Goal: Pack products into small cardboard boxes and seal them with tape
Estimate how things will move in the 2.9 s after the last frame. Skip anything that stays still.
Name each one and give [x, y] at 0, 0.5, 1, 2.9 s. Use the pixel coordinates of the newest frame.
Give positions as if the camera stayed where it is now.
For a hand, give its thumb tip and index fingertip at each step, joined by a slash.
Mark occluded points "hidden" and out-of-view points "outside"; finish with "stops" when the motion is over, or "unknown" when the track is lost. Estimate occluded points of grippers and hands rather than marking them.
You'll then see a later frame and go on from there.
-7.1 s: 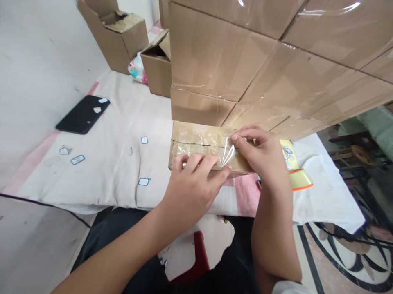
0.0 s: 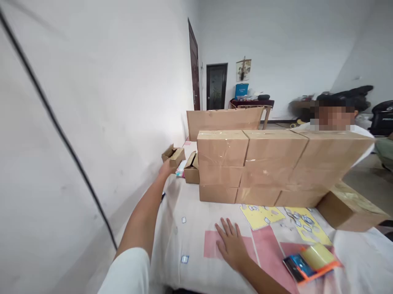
small cardboard box with flaps: [174, 157] [171, 156] [159, 173] hidden
left hand: [177, 163]/[173, 160] [181, 165]/[178, 162] [162, 201]/[153, 188] [183, 177]/[179, 176]

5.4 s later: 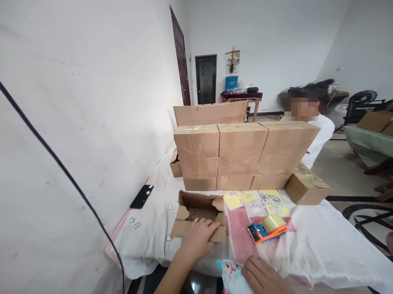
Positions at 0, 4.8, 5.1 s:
small cardboard box with flaps: [200, 217] [205, 214] [212, 212]
right hand: [252, 276]/[239, 269] [217, 212]/[221, 215] [239, 215]/[235, 217]

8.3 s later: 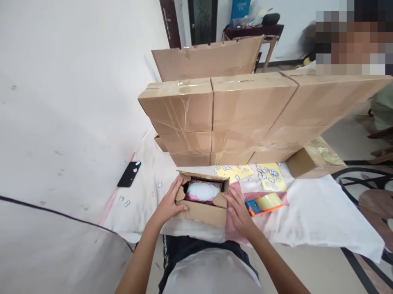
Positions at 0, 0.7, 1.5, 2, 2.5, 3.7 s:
left hand: [189, 207]/[182, 179] [186, 184]/[192, 177] [183, 190]/[182, 173] [195, 197]/[197, 188] stops
right hand: [228, 208]/[221, 196] [228, 202]/[220, 195] [222, 203]/[227, 184] [222, 205]/[227, 187] [279, 213]/[291, 209] [273, 212]/[267, 210]

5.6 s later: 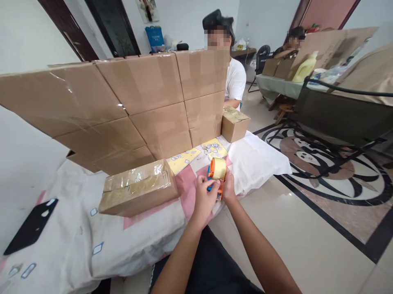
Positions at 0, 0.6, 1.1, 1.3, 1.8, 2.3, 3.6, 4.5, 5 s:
small cardboard box with flaps: [140, 189] [140, 189] [140, 189] [140, 189] [140, 189] [140, 189] [145, 185] [179, 181] [255, 142]
orange and blue tape dispenser: hidden [213, 178] [206, 213] [209, 195] [214, 168] stops
strip of clear tape: hidden [213, 207] [199, 245] [129, 222] [136, 219] [142, 222] [148, 175] hidden hidden
left hand: [217, 181]/[219, 185] [207, 217]/[212, 224] [195, 240]/[200, 239] [140, 233]/[146, 229] [143, 232]/[143, 208] [149, 232]/[143, 204] [149, 201]/[146, 186] [149, 217]/[138, 204] [157, 215]/[154, 203]

